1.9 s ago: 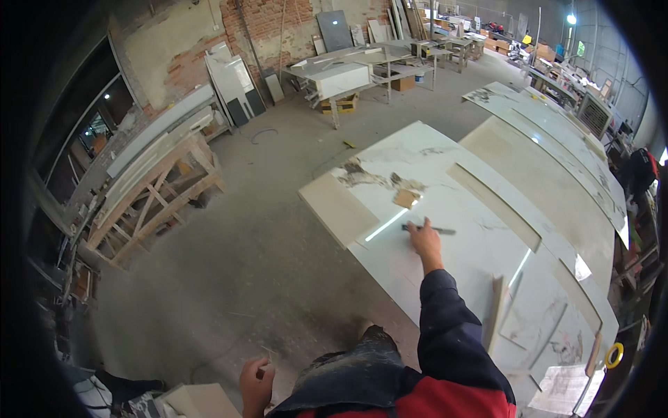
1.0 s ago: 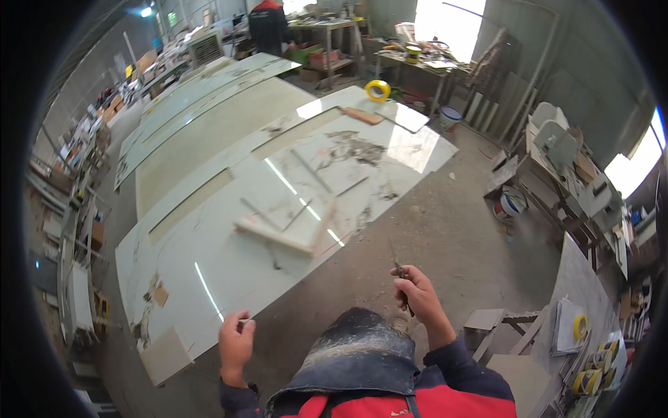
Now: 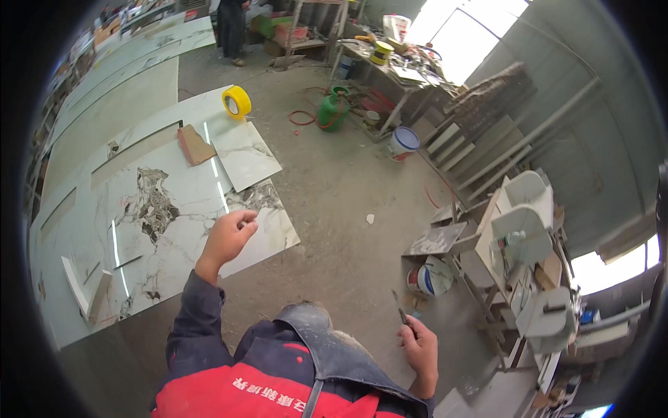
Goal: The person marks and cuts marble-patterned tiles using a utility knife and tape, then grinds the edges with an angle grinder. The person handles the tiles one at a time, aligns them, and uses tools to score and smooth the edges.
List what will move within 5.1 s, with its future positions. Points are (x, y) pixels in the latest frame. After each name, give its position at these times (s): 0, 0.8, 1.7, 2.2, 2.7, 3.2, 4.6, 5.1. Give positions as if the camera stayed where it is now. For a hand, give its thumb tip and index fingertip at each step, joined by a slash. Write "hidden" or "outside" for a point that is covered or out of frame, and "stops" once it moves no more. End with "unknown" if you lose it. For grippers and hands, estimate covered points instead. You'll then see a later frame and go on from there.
utility knife: (402, 313) (358, 132) (258, 111) (259, 112) (259, 112) (259, 112) (284, 98) (251, 105)
yellow tape roll: (237, 101) (237, 101) (233, 97) (237, 88) (241, 87) (239, 86) (229, 77) (162, 172)
left hand: (254, 225)/(254, 216) (244, 150)/(232, 151) (238, 108)/(235, 107) (242, 97)/(239, 95) (246, 96)/(243, 95) (243, 94)/(241, 93) (233, 89)/(229, 87) (176, 180)/(165, 188)
right hand: (405, 328)/(404, 317) (369, 145)/(359, 139) (277, 117)/(269, 118) (273, 119)/(265, 121) (271, 118)/(263, 122) (274, 117)/(265, 121) (301, 104)/(293, 106) (263, 106)/(258, 108)

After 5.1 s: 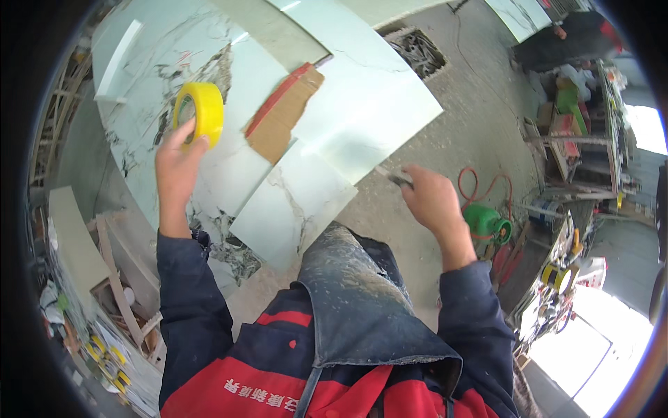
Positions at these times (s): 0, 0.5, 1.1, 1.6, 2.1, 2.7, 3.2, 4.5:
utility knife: (396, 179) (372, 107) (358, 101) (358, 101) (358, 101) (358, 101) (358, 101) hidden
square marble-patterned tile: (292, 207) (292, 207) (304, 200) (303, 207) (274, 309) (226, 375) (165, 343) (186, 270)
left hand: (205, 138)/(201, 121) (214, 143)/(207, 120) (278, 209)/(263, 175) (284, 206)/(269, 179) (241, 261)/(261, 238) (203, 374)/(213, 347) (130, 315)/(131, 308) (158, 234)/(168, 224)
right hand: (411, 191)/(410, 181) (389, 131)/(392, 113) (336, 217)/(331, 216) (336, 212)/(340, 208) (323, 314)/(322, 296) (269, 380)/(257, 337) (210, 355)/(215, 325) (207, 285)/(209, 267)

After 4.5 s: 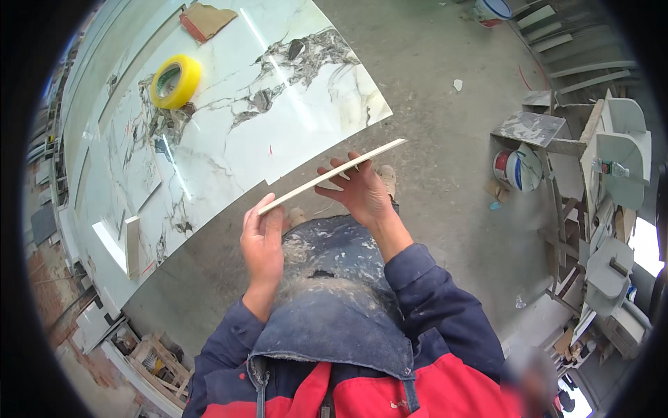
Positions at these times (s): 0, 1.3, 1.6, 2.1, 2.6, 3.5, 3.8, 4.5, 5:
square marble-patterned tile: (334, 176) (334, 156) (333, 157) (339, 157) (341, 155) (340, 154) (339, 154) (345, 153) (349, 147)
left hand: (275, 209)/(273, 196) (282, 186)/(281, 180) (282, 186)/(281, 180) (288, 182)/(287, 178) (290, 179)/(290, 176) (290, 178)/(291, 177) (290, 178)/(290, 177) (294, 177)/(295, 173) (299, 174)/(298, 166)
right hand: (372, 164)/(349, 155) (356, 145)/(347, 133) (354, 143)/(350, 132) (350, 147)/(359, 135) (347, 145)/(360, 132) (345, 144)/(359, 132) (346, 144)/(358, 130) (353, 141)/(356, 130) (364, 137)/(363, 127)

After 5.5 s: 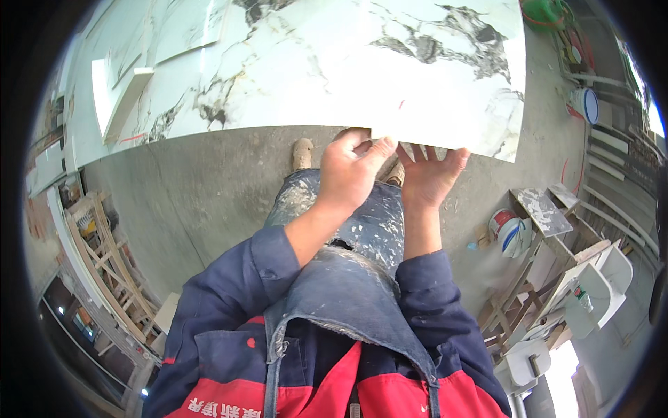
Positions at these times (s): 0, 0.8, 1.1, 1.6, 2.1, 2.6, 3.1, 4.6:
square marble-patterned tile: (443, 148) (424, 144) (415, 138) (456, 144) (451, 144) (452, 146) (427, 136) (421, 141)
left hand: (389, 137)/(389, 133) (366, 121)/(356, 129) (365, 165)/(349, 131) (474, 152)/(508, 111) (477, 142)/(512, 105) (480, 144)/(508, 98) (450, 127)/(468, 78) (360, 134)/(349, 123)
right hand: (468, 151)/(452, 132) (442, 141)/(441, 143) (433, 135)/(435, 140) (406, 118)/(437, 134) (395, 116)/(431, 135) (418, 123)/(436, 135) (421, 128)/(434, 139) (492, 148)/(481, 159)

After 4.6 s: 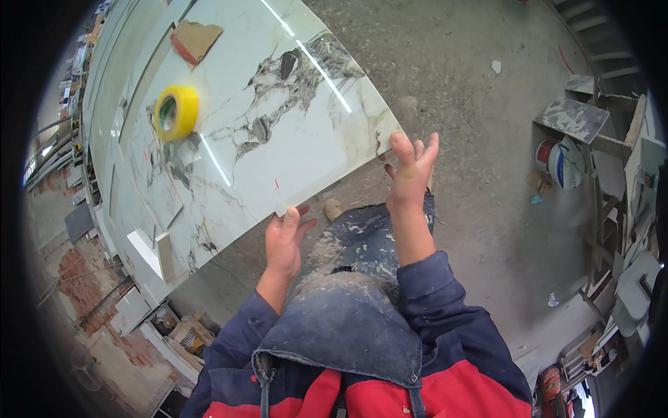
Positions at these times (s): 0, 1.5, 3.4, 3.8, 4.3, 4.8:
square marble-patterned tile: (344, 176) (350, 174) (387, 144) (402, 143) (377, 188) (368, 220)
left hand: (290, 208)/(296, 196) (282, 243)/(289, 223) (367, 155)/(366, 106) (368, 155)/(360, 104) (360, 228)/(337, 180) (335, 273)/(335, 242)
right hand: (398, 133)/(433, 135) (338, 167)/(366, 165) (381, 142)/(371, 146) (380, 159)/(386, 132) (397, 198)/(375, 181) (400, 215)/(359, 198)

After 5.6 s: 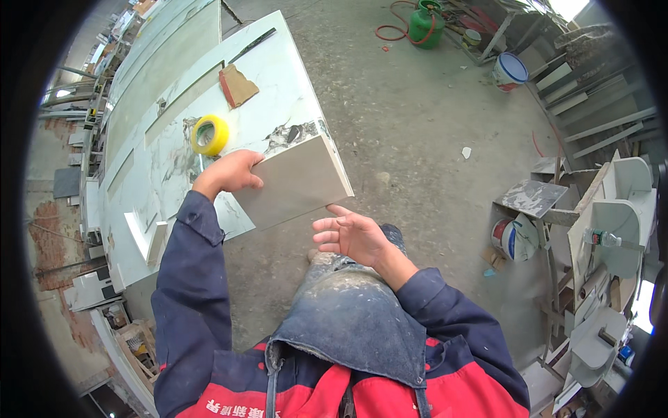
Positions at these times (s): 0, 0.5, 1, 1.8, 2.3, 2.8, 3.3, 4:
left hand: (258, 187)/(260, 174) (269, 177)/(270, 156) (300, 221)/(301, 183) (285, 245)/(271, 216) (214, 331)/(210, 325) (207, 373)/(212, 374) (201, 403)/(206, 405) outside
right hand: (339, 218)/(324, 204) (336, 212)/(320, 205) (352, 204)/(341, 209) (301, 229)/(293, 226) (201, 327)/(203, 320) (173, 331)/(177, 332) (168, 358)/(172, 357) (174, 393)/(178, 393)

